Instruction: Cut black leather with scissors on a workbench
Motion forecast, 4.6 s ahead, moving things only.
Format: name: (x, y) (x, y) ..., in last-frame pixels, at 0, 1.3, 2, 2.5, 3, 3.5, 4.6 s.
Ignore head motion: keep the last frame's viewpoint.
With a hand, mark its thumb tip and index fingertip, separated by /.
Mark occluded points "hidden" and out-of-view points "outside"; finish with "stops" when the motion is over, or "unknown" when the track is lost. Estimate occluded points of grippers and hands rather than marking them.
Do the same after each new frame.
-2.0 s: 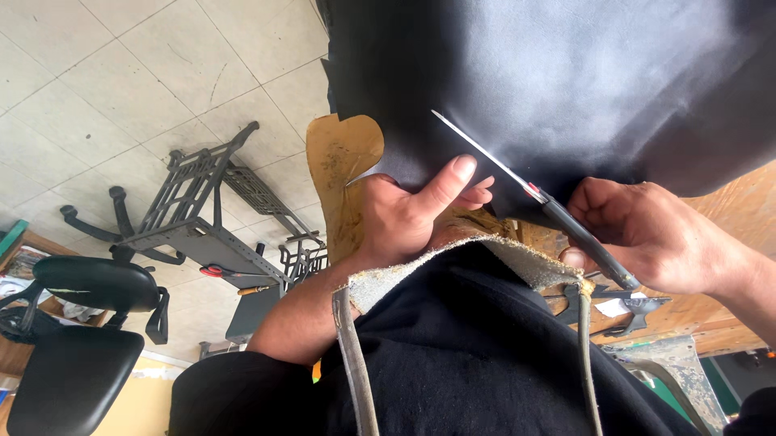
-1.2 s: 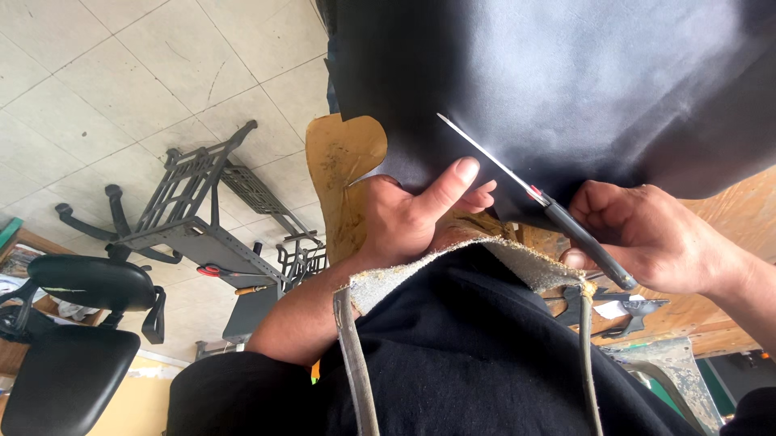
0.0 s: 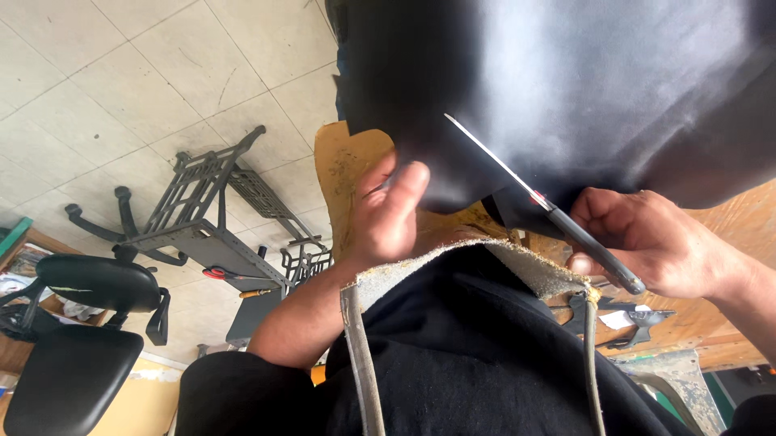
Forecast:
black leather sheet: (558, 99) (549, 100) (549, 101) (555, 96) (552, 97) (550, 95) (542, 93)
large scissors with grey and red handles: (544, 202) (541, 203) (538, 205) (533, 203) (532, 203) (530, 203) (525, 202)
left hand: (421, 180)/(436, 181) (461, 163)/(440, 154) (459, 165)/(440, 154) (462, 170)/(442, 157) (461, 170)/(442, 155) (460, 170)/(443, 150) (447, 157)/(396, 190)
right hand: (569, 266)/(583, 251) (561, 266)/(576, 249) (558, 266)/(578, 249) (553, 271)/(573, 252) (553, 269)/(574, 249) (550, 270)/(569, 252) (548, 268)/(563, 253)

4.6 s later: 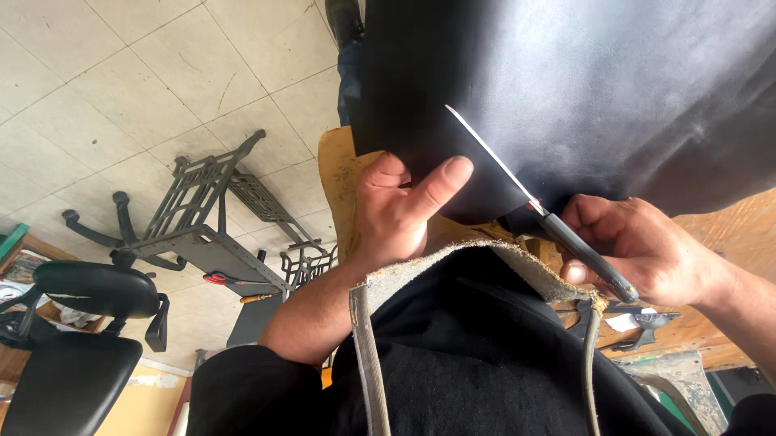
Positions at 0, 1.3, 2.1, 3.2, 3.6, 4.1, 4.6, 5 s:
large scissors with grey and red handles: (537, 208) (534, 211) (531, 211) (523, 207) (517, 213) (516, 213) stops
left hand: (464, 166)/(412, 199) (465, 161)/(404, 200) (471, 161)/(397, 199) (459, 135)/(409, 188) (458, 134)/(433, 90) (459, 141)/(444, 120) (454, 146)/(409, 130) (458, 144)/(447, 138)
right hand: (562, 275)/(576, 259) (556, 276)/(567, 259) (554, 276)/(557, 259) (548, 271)/(550, 262) (545, 279)/(542, 269) (531, 279)/(530, 264) stops

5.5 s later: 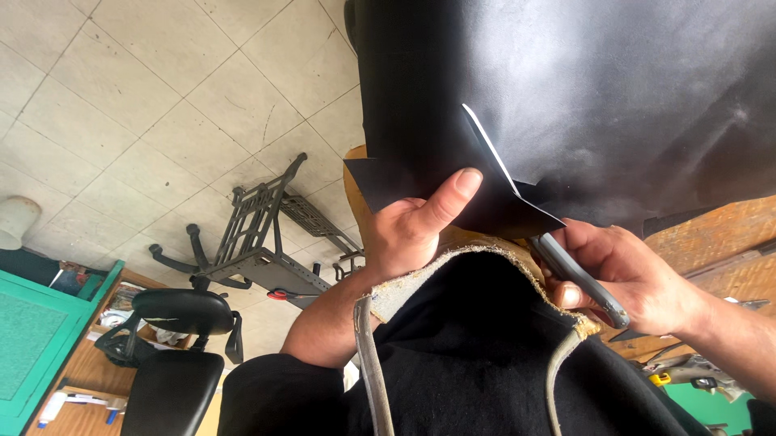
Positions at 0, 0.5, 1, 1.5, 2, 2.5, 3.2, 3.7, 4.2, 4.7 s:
black leather sheet: (564, 109) (558, 112) (550, 117) (547, 120) (544, 121) (545, 122) (542, 111) (562, 118) (554, 104) (546, 103)
large scissors with grey and red handles: (537, 228) (528, 227) (524, 229) (522, 226) (519, 225) (517, 226) (508, 224) (509, 230) (503, 229) (493, 224)
left hand: (473, 172)/(445, 222) (471, 173)/(460, 182) (468, 174)/(459, 147) (467, 173)/(455, 168) (468, 171)/(463, 150) (468, 170)/(459, 141) (336, 166)/(361, 130) (461, 147)/(441, 89) (455, 137)/(427, 85) (451, 137)/(423, 83)
right hand: (557, 293)/(552, 281) (549, 292)/(545, 278) (544, 295)/(548, 280) (540, 293)/(545, 281) (531, 289)/(532, 277) (529, 290)/(536, 281) (527, 291)/(534, 282) (531, 295)/(515, 283) (527, 295)/(519, 283) (512, 291)/(518, 280)

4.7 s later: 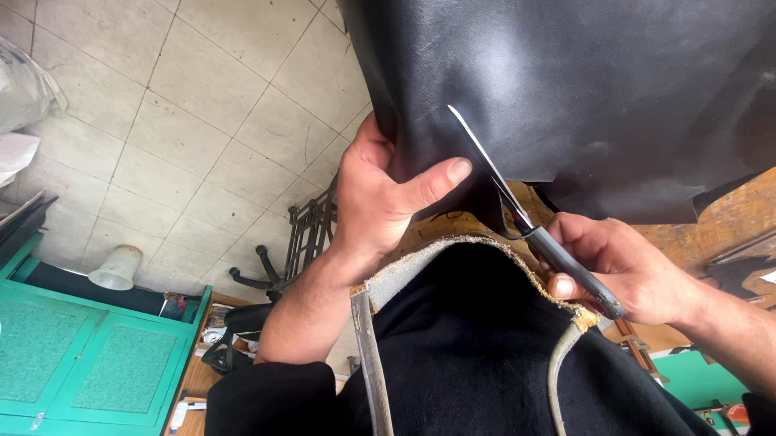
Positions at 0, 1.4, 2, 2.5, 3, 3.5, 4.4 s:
black leather sheet: (558, 99) (545, 103) (539, 103) (538, 104) (542, 100) stops
large scissors with grey and red handles: (525, 223) (515, 221) (511, 222) (508, 222) (507, 216) stops
left hand: (461, 165)/(430, 118) (460, 160)/(433, 119) (460, 161)/(431, 122) (460, 161)/(433, 124) (460, 166)/(431, 132) (464, 167)/(435, 132) (446, 140)/(439, 124)
right hand: (552, 287)/(559, 272) (540, 282)/(548, 273) (534, 284)/(544, 275) (528, 285)/(545, 277) (525, 280)/(539, 270) stops

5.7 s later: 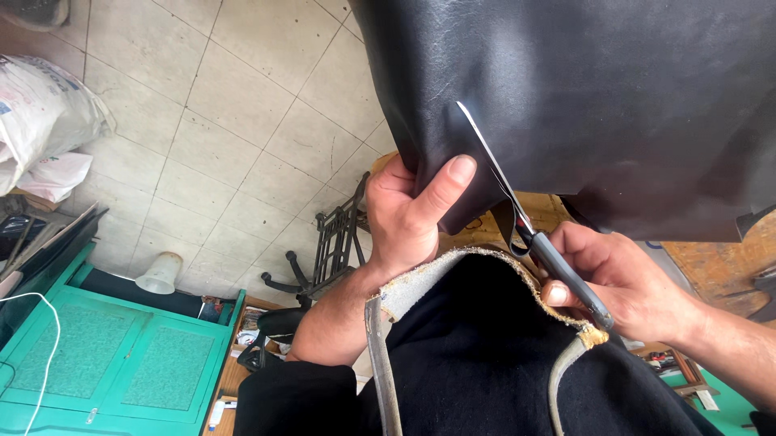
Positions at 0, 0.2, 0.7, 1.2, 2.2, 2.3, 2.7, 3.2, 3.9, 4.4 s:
black leather sheet: (567, 107) (566, 105) (563, 104) (561, 104) (559, 102) (560, 101) (556, 100) (559, 98) (623, 136) (662, 176)
large scissors with grey and red handles: (526, 228) (526, 226) (525, 225) (523, 216) (520, 210) (518, 207) (517, 205) (517, 204) (642, 256) outside
left hand: (464, 162)/(460, 173) (464, 164)/(456, 179) (464, 162)/(462, 167) (464, 162)/(457, 178) (465, 164)/(461, 172) (465, 163)/(463, 165) (464, 163)/(463, 162) (466, 162)/(461, 170) (465, 206)/(470, 163) (511, 253)/(504, 199)
right hand: (545, 291)/(561, 281) (545, 290)/(561, 281) (542, 290)/(559, 280) (535, 285)/(558, 274) (531, 282)/(551, 271) (532, 278)/(549, 268) (531, 274)/(550, 268) (526, 273)/(553, 264) (650, 332)/(639, 304) (764, 172)/outside

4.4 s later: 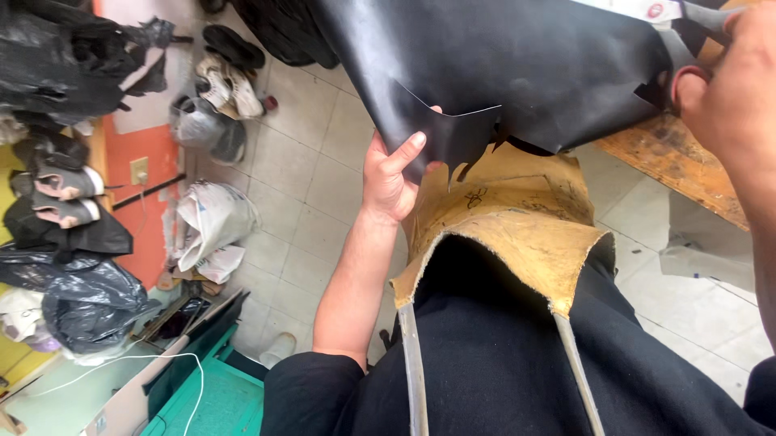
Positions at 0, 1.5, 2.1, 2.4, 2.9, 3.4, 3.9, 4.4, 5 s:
black leather sheet: (497, 61) (441, 80) (422, 84) (422, 86) (432, 51) (440, 49) (494, 61) (448, 25) (383, 16)
large scissors with grey and red handles: (661, 12) hidden hidden hidden hidden (635, 83) (640, 20) (628, 36) (548, 0)
left hand: (423, 134)/(418, 109) (355, 112)/(357, 107) (346, 110)/(335, 116) (342, 119)/(349, 99) (369, 105)/(369, 91) (372, 115)/(375, 107) (391, 143)/(382, 117) (381, 122)/(373, 136) (381, 121)/(386, 116)
right hand: (686, 72)/(727, 29) (492, 145)/(503, 134) (479, 171)/(496, 139) (483, 172)/(503, 137) (441, 185)/(462, 154) (484, 191)/(494, 163) (697, 77)/(715, 33) (674, 76)/(701, 51) outside

